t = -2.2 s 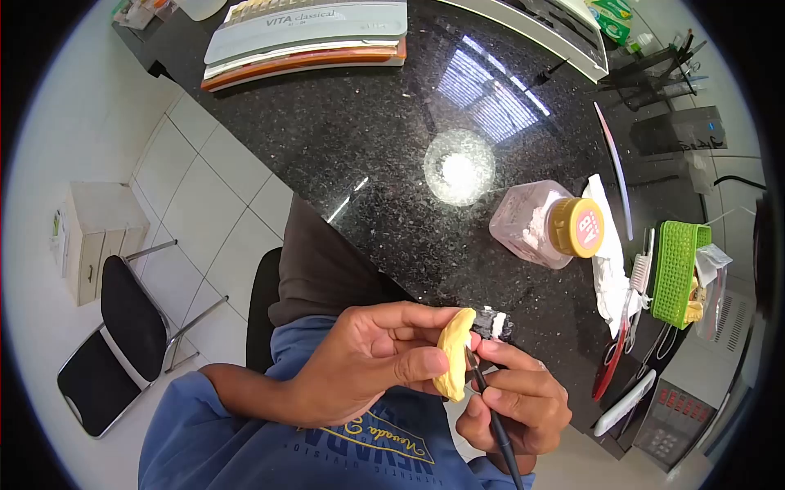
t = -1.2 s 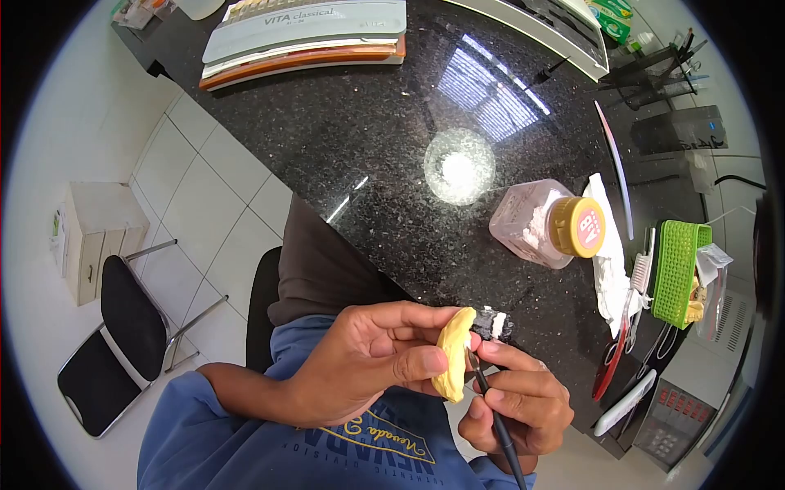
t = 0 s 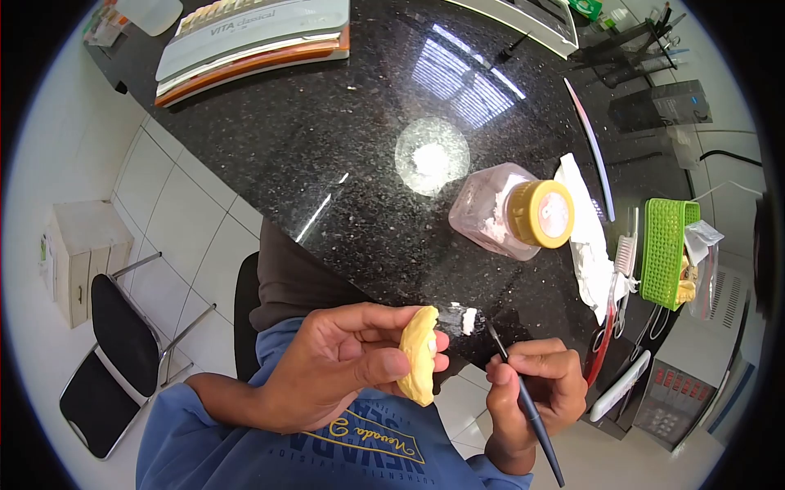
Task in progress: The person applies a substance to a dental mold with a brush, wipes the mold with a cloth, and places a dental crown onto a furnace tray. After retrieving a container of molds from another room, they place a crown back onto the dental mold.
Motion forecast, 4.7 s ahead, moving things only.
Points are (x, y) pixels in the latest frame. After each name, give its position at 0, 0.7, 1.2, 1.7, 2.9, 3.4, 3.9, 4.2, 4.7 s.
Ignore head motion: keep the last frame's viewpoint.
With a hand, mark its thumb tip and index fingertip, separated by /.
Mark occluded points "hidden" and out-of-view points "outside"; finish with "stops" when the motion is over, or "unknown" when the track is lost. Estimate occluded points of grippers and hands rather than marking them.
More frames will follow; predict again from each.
thin black brush: (527, 403) (524, 399) (523, 399) (482, 421) stops
right hand: (492, 364)/(515, 358) (486, 357)/(508, 353) (484, 368)/(511, 359) (435, 402)/(475, 393) (434, 395)/(471, 392) stops

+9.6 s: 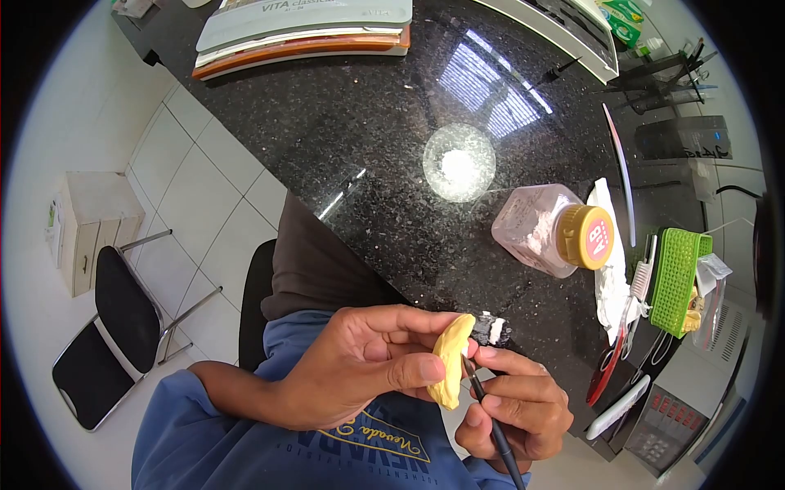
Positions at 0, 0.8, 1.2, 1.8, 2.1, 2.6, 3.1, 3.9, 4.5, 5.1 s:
yellow dental mold: (451, 360) (445, 360) (449, 360) (480, 373) (479, 374) stops
thin black brush: (494, 426) (612, 308) (538, 413) (520, 434) (520, 432) (523, 428) (522, 428) (525, 427) stops
white paper tissue: (611, 266) (619, 243) (565, 328) (545, 331) (545, 331) (545, 331) (542, 325) stops
white dental crown on a small die: (466, 349) (461, 351) (464, 350) hidden hidden hidden hidden hidden hidden (488, 366)
left hand: (428, 365)/(453, 320) (428, 352)/(459, 316) (435, 354)/(461, 316) (467, 374)/(486, 331) (464, 375)/(486, 331) (463, 370)/(485, 333) (460, 371)/(482, 333) (459, 368)/(479, 331) (460, 369)/(484, 329) (456, 369)/(476, 331)
right hand: (451, 401)/(488, 398) (604, 267)/(622, 245) (531, 361)/(547, 342) (487, 382)/(506, 370) (483, 387)/(499, 368) (487, 383)/(494, 370) (487, 380)/(503, 365) stops

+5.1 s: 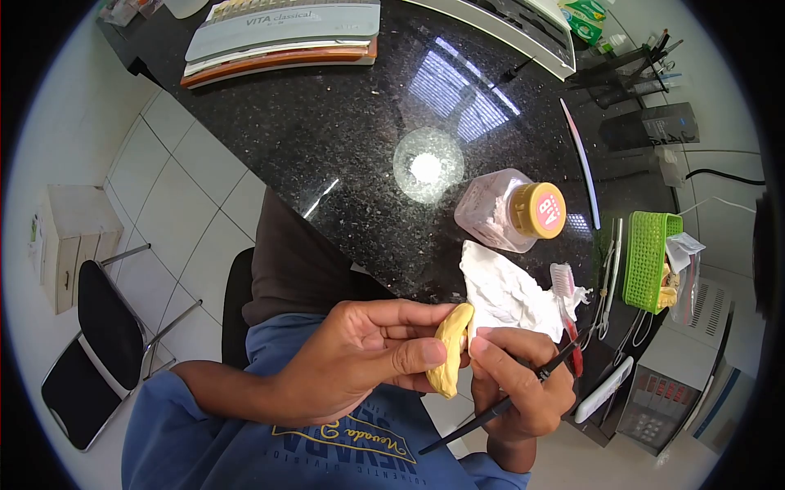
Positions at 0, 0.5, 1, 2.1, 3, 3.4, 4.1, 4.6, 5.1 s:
yellow dental mold: (450, 350) (447, 352) (447, 359) (455, 366) (455, 355) (459, 361) (494, 370) (517, 368) (526, 360)
thin black brush: (512, 397) (535, 403) (644, 418) (536, 438) (535, 428) (544, 417) (559, 410) (562, 414) (564, 406)
white paper tissue: (507, 294) (514, 297) (636, 301) (571, 235) stops
white dental crown on a small die: (464, 343) (459, 341) (460, 350) (468, 359) (468, 346) (471, 358) (501, 383) (516, 381) hidden
left hand: (432, 346)/(450, 313) (430, 347)/(453, 309) (427, 360)/(457, 315) (430, 372)/(466, 319) (436, 357)/(464, 306) (439, 358)/(471, 309) (499, 355)/(490, 347) (501, 380)/(500, 333) (498, 381)/(518, 365)
right hand: (465, 361)/(477, 337) (535, 333)/(547, 316) (681, 352)/(682, 335) (526, 393)/(537, 356) (504, 387)/(530, 362) (509, 375)/(532, 331) (523, 374)/(531, 315) (531, 382)/(551, 343) (529, 377)/(553, 342)

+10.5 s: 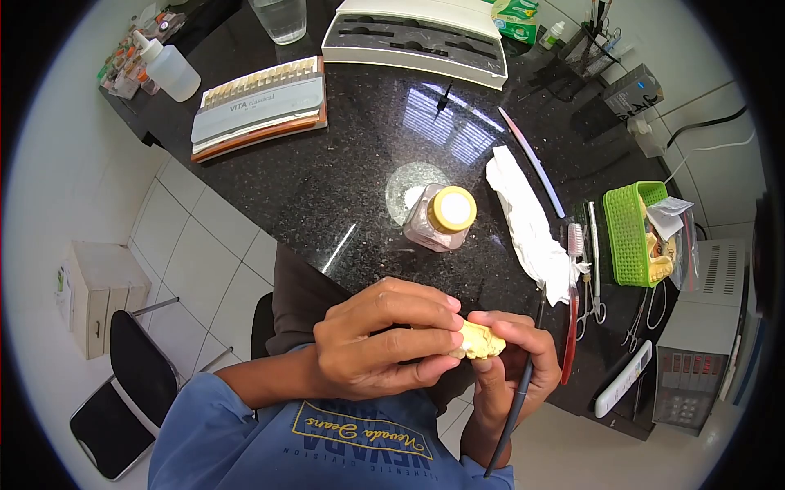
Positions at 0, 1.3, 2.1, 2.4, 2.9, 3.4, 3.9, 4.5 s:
yellow dental mold: (475, 341) (474, 340) (530, 253) (527, 256) stops
thin black brush: (522, 383) (528, 388) (551, 338) (542, 339) (626, 393) (631, 273) (561, 251) (592, 291)
white dental crown on a small die: (460, 353) (459, 351) (398, 311) (398, 318) (399, 324) (455, 317) (477, 325) (582, 395)
left hand: (457, 362)/(460, 337) (458, 361)/(453, 337) (364, 310)/(395, 309) (365, 319)/(395, 313) (382, 330)/(394, 314) (437, 322)/(441, 309) (455, 333)/(466, 332) (564, 398)/(572, 385)
right hand: (475, 355)/(496, 323) (476, 356)/(496, 322) (536, 281)/(553, 269) (528, 288)/(547, 283) (632, 319)/(623, 294) (595, 281)/(601, 267) (553, 306)/(568, 277) (580, 384)/(584, 377)

